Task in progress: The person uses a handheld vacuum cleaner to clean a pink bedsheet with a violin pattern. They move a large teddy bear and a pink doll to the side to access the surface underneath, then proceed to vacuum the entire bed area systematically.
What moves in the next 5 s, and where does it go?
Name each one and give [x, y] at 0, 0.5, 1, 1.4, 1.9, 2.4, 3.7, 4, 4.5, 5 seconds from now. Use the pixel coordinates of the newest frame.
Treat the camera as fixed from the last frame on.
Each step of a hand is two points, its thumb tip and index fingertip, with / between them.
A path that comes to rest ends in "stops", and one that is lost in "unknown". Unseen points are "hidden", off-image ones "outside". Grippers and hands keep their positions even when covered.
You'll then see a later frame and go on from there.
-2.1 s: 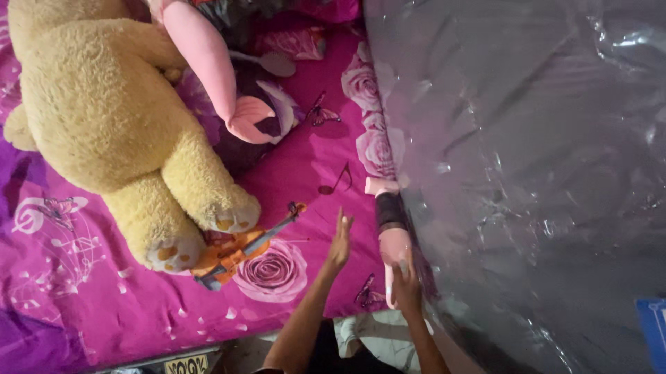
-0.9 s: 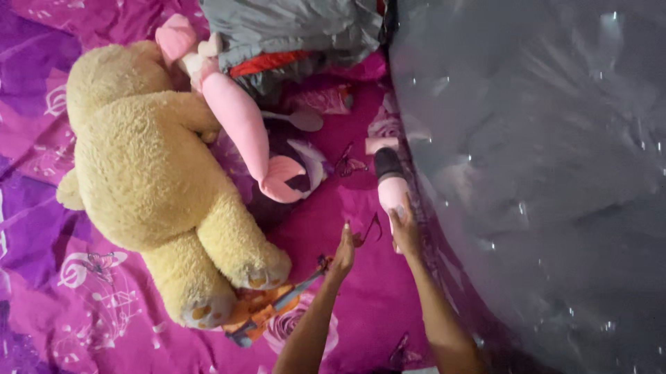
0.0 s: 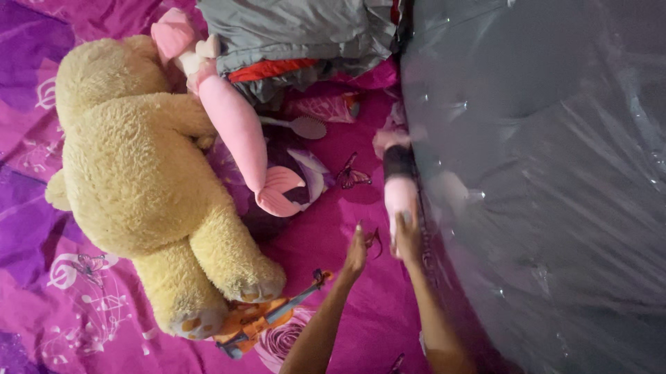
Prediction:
pink and black handheld vacuum cleaner: [401, 184] [397, 179] [398, 200] [398, 202] [394, 181] [393, 131] [379, 138] [373, 151] [383, 151] [387, 181]
left hand: [357, 227]/[359, 221] [388, 214]/[386, 202] [380, 249]/[380, 235] [378, 246]/[377, 233] [387, 192]/[383, 174] [371, 136]/[373, 138] [358, 122]/[362, 121] [357, 107]/[361, 107] [374, 127]/[374, 127] [385, 217]/[380, 202]
right hand: [397, 212]/[416, 197] [398, 205]/[414, 191] [394, 231]/[413, 213] [394, 226]/[412, 205] [392, 209]/[410, 194] [389, 158]/[408, 146] [371, 170]/[392, 159] [366, 188]/[383, 165] [381, 190]/[390, 169] [392, 211]/[406, 191]

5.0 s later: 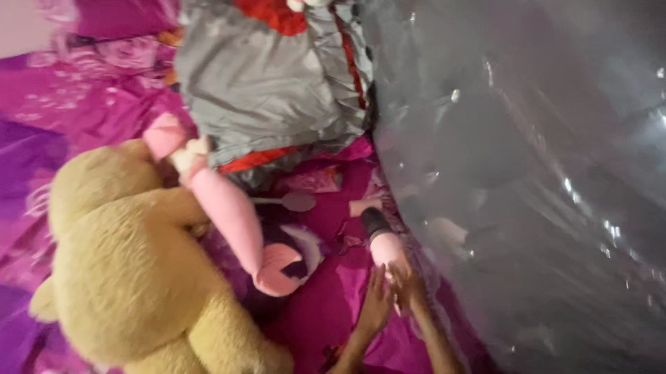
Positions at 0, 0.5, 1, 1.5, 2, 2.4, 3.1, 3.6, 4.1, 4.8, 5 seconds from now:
pink and black handheld vacuum cleaner: [383, 240] [375, 349] [335, 350] outside outside [343, 373] outside outside outside outside outside
left hand: [388, 279]/[380, 262] [373, 367]/[363, 353] outside outside outside outside outside outside outside outside outside
right hand: [393, 270]/[404, 248] outside/[395, 352] outside/[360, 364] outside outside outside outside outside outside outside outside

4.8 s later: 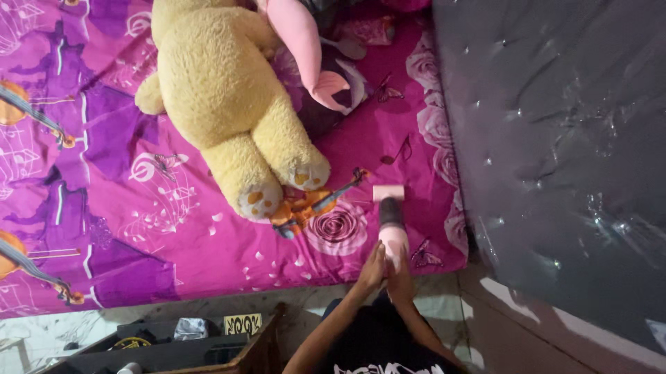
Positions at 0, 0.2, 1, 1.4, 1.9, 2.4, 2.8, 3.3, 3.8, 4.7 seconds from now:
pink and black handheld vacuum cleaner: [391, 231] [393, 187] [406, 218] [380, 157] [382, 180] [352, 154] [355, 180] [350, 192] [342, 178] [344, 168]
left hand: [382, 244]/[378, 234] [377, 232]/[377, 228] [371, 208]/[373, 211] [357, 206]/[361, 208] [353, 201]/[366, 210] [331, 183]/[340, 190] [339, 196]/[343, 201] [351, 204]/[345, 199] [332, 206]/[333, 201] [333, 217]/[334, 213]
right hand: [386, 257]/[398, 241] [389, 206]/[401, 193] [410, 243]/[421, 224] [384, 180]/[395, 165] [386, 203]/[397, 187] [355, 180]/[369, 167] [356, 207]/[371, 195] [351, 223]/[364, 212] [344, 207]/[356, 190] [348, 194]/[361, 180]

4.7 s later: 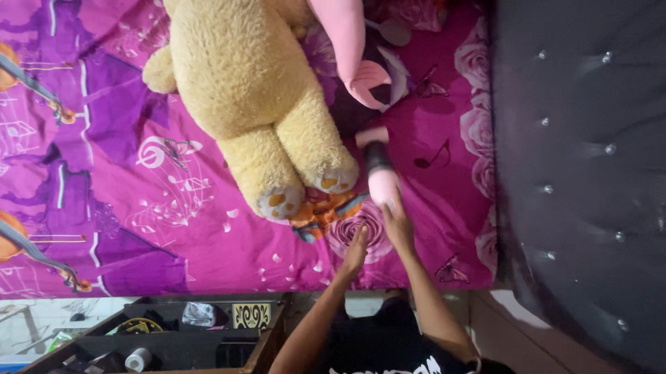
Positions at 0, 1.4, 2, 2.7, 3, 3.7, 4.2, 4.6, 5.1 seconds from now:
pink and black handheld vacuum cleaner: [381, 176] [440, 196] [453, 182] [450, 125] [462, 167] [462, 126] [478, 208] [473, 136] [504, 201]
left hand: [364, 229]/[363, 220] [433, 219]/[431, 213] [437, 214]/[432, 210] [439, 210]/[433, 203] [441, 217]/[436, 212] [435, 208]/[430, 204] [444, 208]/[437, 204] [439, 217]/[432, 209] [445, 218]/[436, 211]
right hand: [384, 205]/[398, 189] [444, 223]/[457, 206] [458, 211]/[469, 191] [452, 152]/[464, 137] [466, 197]/[479, 182] [465, 154]/[477, 142] [484, 237]/[497, 220] [475, 161]/[481, 156] [506, 225]/[525, 210]

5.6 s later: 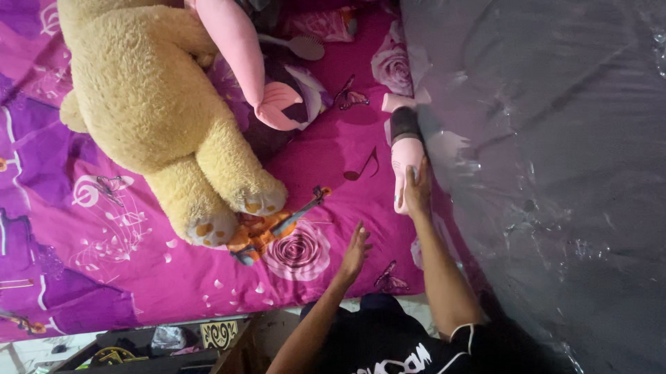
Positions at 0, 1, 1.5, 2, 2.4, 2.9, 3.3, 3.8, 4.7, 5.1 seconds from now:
pink and black handheld vacuum cleaner: [407, 143] [403, 109] [397, 129] [394, 65] [379, 113] [375, 50] [377, 161] [361, 179] [326, 183] [320, 208]
left hand: [361, 231]/[360, 221] [351, 219]/[350, 212] [353, 197]/[353, 192] [346, 191]/[346, 188] [350, 177]/[351, 174] [327, 169]/[328, 165] [356, 199]/[356, 196] [363, 211]/[364, 219] [334, 210]/[331, 218] [328, 236]/[325, 243]
right hand: [409, 170]/[425, 160] [404, 134]/[419, 124] [397, 153]/[413, 140] [400, 84]/[414, 68] [379, 140]/[395, 126] [374, 75]/[393, 59] [377, 194]/[391, 172] [368, 231]/[364, 209] [377, 223]/[377, 204] [366, 223]/[367, 208]

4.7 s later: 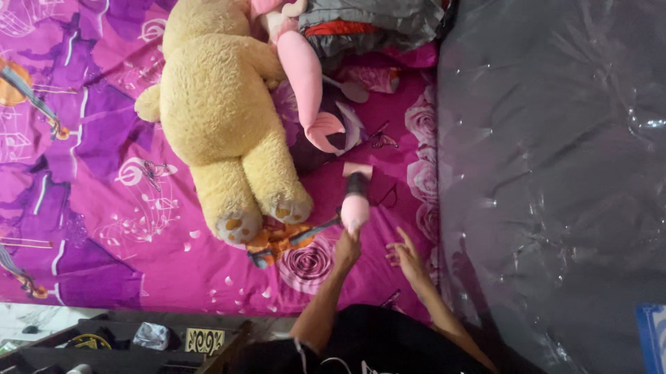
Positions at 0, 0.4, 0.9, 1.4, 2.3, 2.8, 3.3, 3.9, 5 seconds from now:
pink and black handheld vacuum cleaner: [355, 202] [345, 222] [349, 196] [339, 237] [331, 253] [333, 214] [335, 216] [328, 265] [298, 287]
left hand: [359, 225]/[352, 234] [348, 248]/[343, 256] [349, 220]/[346, 232] [340, 260]/[339, 267] [330, 281]/[330, 287] [334, 239]/[333, 250] [338, 241]/[339, 251] [331, 292]/[329, 297] [293, 318]/[300, 332]
right hand: [396, 241]/[397, 226] [386, 241]/[387, 230] [395, 243]/[396, 230] [380, 247]/[381, 235] [376, 256]/[373, 246] [388, 250]/[384, 244] [389, 237]/[391, 229] [389, 242]/[398, 232] [352, 245]/[354, 236]

